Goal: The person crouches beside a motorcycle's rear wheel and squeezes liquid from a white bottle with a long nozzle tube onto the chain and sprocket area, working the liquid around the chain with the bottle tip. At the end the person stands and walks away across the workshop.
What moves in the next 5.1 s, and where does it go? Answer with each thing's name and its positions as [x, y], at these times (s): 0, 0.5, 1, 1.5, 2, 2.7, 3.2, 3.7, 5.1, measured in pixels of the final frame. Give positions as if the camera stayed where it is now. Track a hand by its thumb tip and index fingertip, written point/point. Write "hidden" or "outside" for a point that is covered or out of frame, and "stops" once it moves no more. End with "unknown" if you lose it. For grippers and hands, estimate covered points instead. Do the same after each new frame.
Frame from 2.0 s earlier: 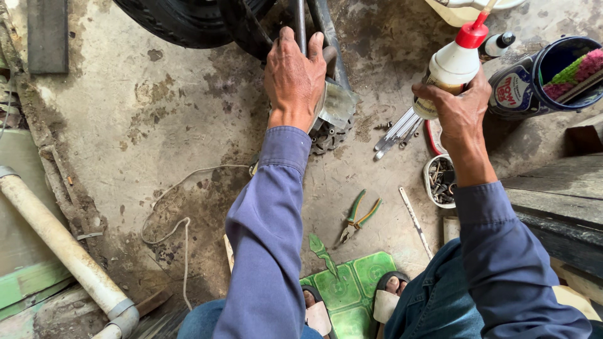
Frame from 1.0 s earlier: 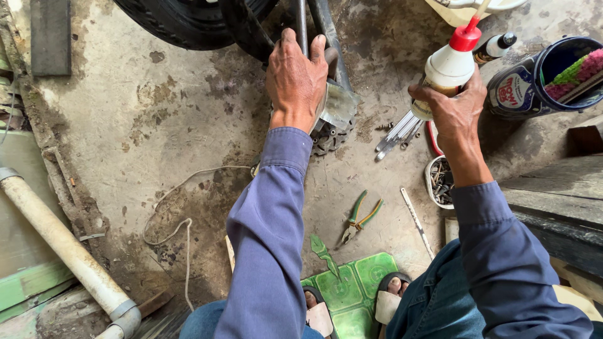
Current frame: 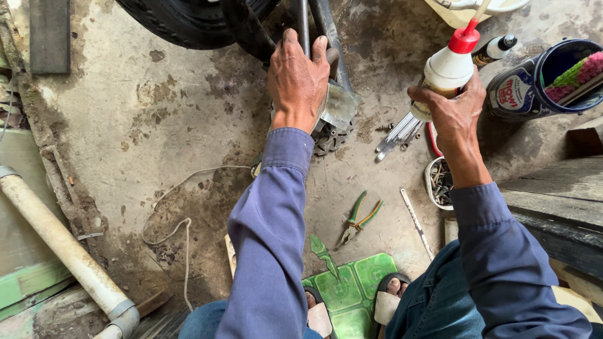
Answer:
white squeeze bottle with red cap and nozzle tube: [445, 76] [444, 76] [442, 76] [440, 77] [442, 77] [439, 77] [395, 123] [378, 125] [363, 125]
right hand: [411, 92]/[440, 63] [410, 92]/[439, 64] [408, 93]/[438, 65] [407, 94]/[437, 65] [409, 93]/[438, 65] [405, 93]/[434, 65] [394, 148]/[403, 117] [382, 147]/[391, 119] [367, 141]/[375, 116]

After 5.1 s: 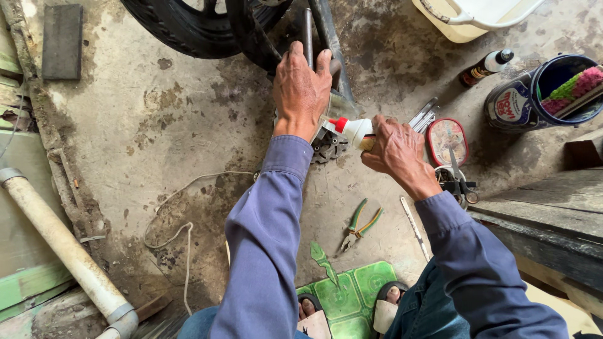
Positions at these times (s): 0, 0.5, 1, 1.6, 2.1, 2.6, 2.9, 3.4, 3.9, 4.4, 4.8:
white squeeze bottle with red cap and nozzle tube: [364, 134] [363, 133] [369, 135] [402, 106] [405, 98] [408, 96] [409, 96] [403, 97] [402, 103] stops
left hand: [329, 49]/[305, 56] [330, 50]/[306, 55] [330, 46]/[307, 56] [332, 52]/[315, 38] [333, 52]/[317, 30] [327, 38]/[309, 56] [327, 39]/[309, 57] [334, 46]/[301, 33] [343, 52]/[304, 12] [443, 87]/[442, 87] [569, 54]/[589, 84]
right hand: [367, 149]/[375, 125] [366, 149]/[374, 125] [369, 158]/[378, 130] [379, 132]/[398, 93] [380, 120]/[402, 83] [381, 116]/[406, 82] [380, 115]/[406, 80] [373, 99]/[400, 67] [389, 104]/[423, 86] [473, 81]/[464, 68] outside

